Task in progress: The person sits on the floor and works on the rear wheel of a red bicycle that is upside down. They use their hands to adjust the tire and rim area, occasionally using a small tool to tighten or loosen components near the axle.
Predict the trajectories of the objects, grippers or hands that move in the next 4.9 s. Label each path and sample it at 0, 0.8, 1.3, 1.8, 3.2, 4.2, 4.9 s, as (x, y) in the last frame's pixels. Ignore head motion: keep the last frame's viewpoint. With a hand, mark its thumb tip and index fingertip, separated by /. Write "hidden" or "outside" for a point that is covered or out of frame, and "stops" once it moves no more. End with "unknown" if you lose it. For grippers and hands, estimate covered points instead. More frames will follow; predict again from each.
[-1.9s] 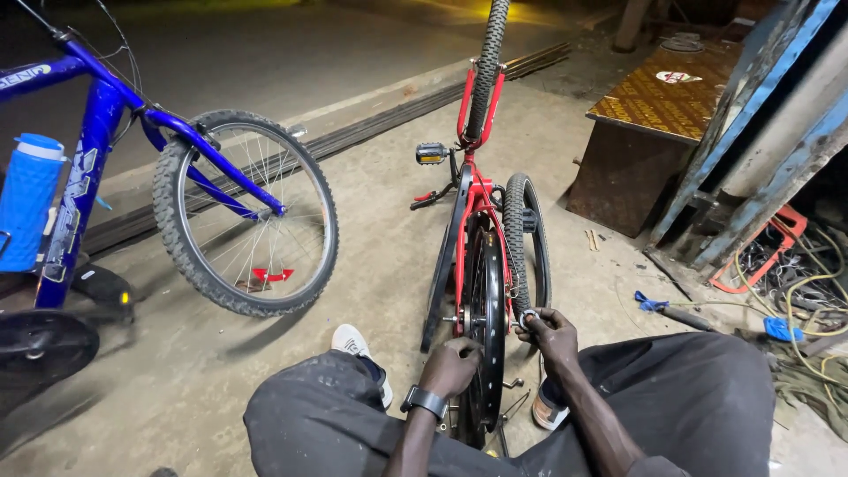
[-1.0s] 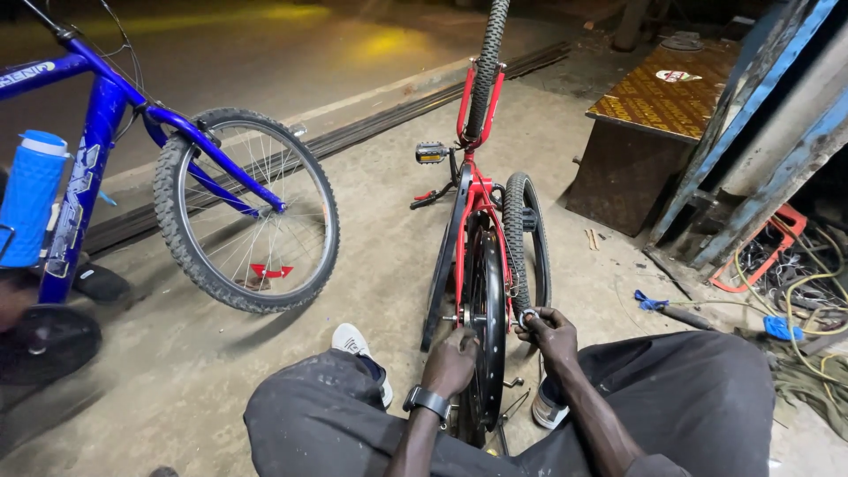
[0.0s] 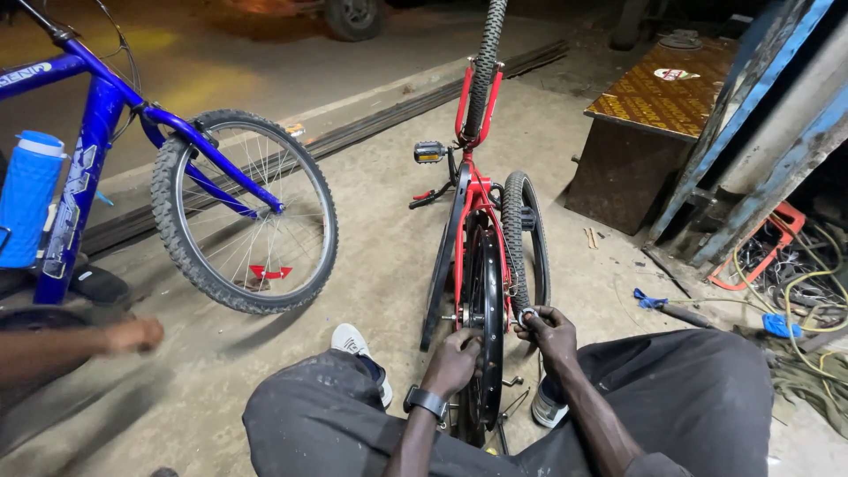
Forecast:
left hand: (478, 343)/(483, 334) (480, 328)/(481, 313) (480, 322)/(480, 312) (479, 320)/(477, 303) (488, 329)/(482, 300) (487, 332)/(482, 303) (487, 338)/(488, 318)

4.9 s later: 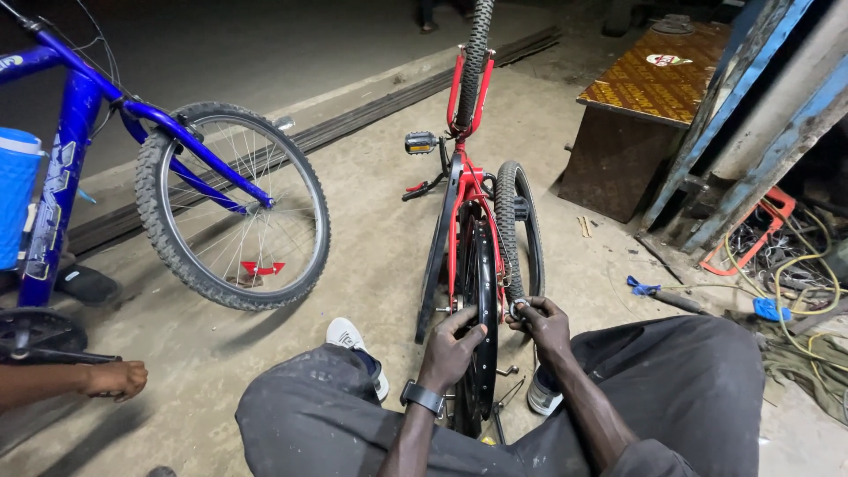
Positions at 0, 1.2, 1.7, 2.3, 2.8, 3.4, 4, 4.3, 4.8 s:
black tireless bicycle wheel: (478, 326) (478, 328) (481, 302) (487, 260) (495, 278) (499, 281) (493, 284) stops
small round metal spoke wrench: (519, 309) (518, 310) (510, 269) (499, 278) (506, 268) (509, 274) (507, 272) (503, 265) (499, 274)
left hand: (480, 329)/(481, 309) (471, 319)/(473, 290) (481, 304)/(476, 284) (485, 278)/(485, 264) (485, 287)/(481, 274) (488, 286)/(484, 271) (485, 289)/(479, 275) (486, 287)/(483, 272) (487, 279)/(489, 269)
right hand: (517, 304)/(521, 300) (517, 304)/(521, 300) (511, 272)/(511, 268) (496, 286)/(500, 278) (510, 274)/(513, 272) (522, 275)/(518, 276) (521, 271)/(514, 268) (500, 265)/(497, 261) (496, 276)/(489, 270)

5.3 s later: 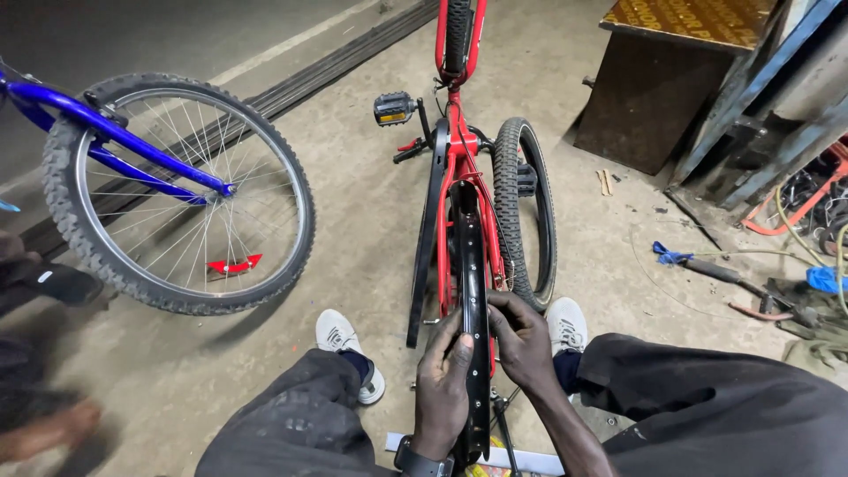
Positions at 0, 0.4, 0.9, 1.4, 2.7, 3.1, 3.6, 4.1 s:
left hand: (466, 338)/(465, 309) (468, 338)/(466, 309) (465, 339)/(465, 311) (465, 340)/(458, 301) (469, 336)/(456, 290) (454, 329)/(441, 291) (458, 333)/(446, 301) (466, 333)/(449, 301)
right hand: (489, 307)/(478, 301) (488, 304)/(477, 296) (484, 313)/(479, 301) (485, 319)/(481, 306) (480, 312)/(476, 283) (474, 307)/(479, 302) (477, 308)/(486, 312) (480, 312)/(480, 305)

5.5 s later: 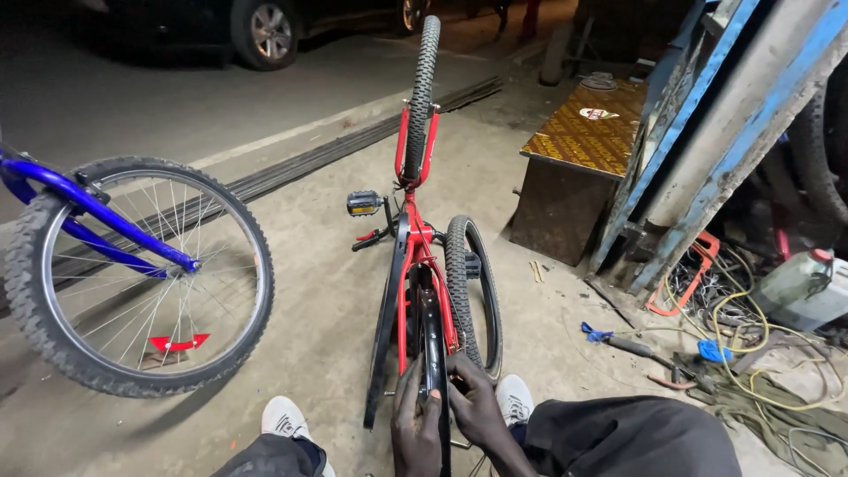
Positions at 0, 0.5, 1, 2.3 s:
black tireless bicycle wheel: (431, 387) (430, 393) (432, 399) (428, 423)
left hand: (433, 391)/(421, 357) (432, 398)/(416, 361) (434, 405)/(424, 376) (415, 438)/(414, 427)
right hand: (437, 375)/(437, 382) (438, 385)/(431, 381) (473, 361)/(468, 355) (475, 366)/(472, 362)

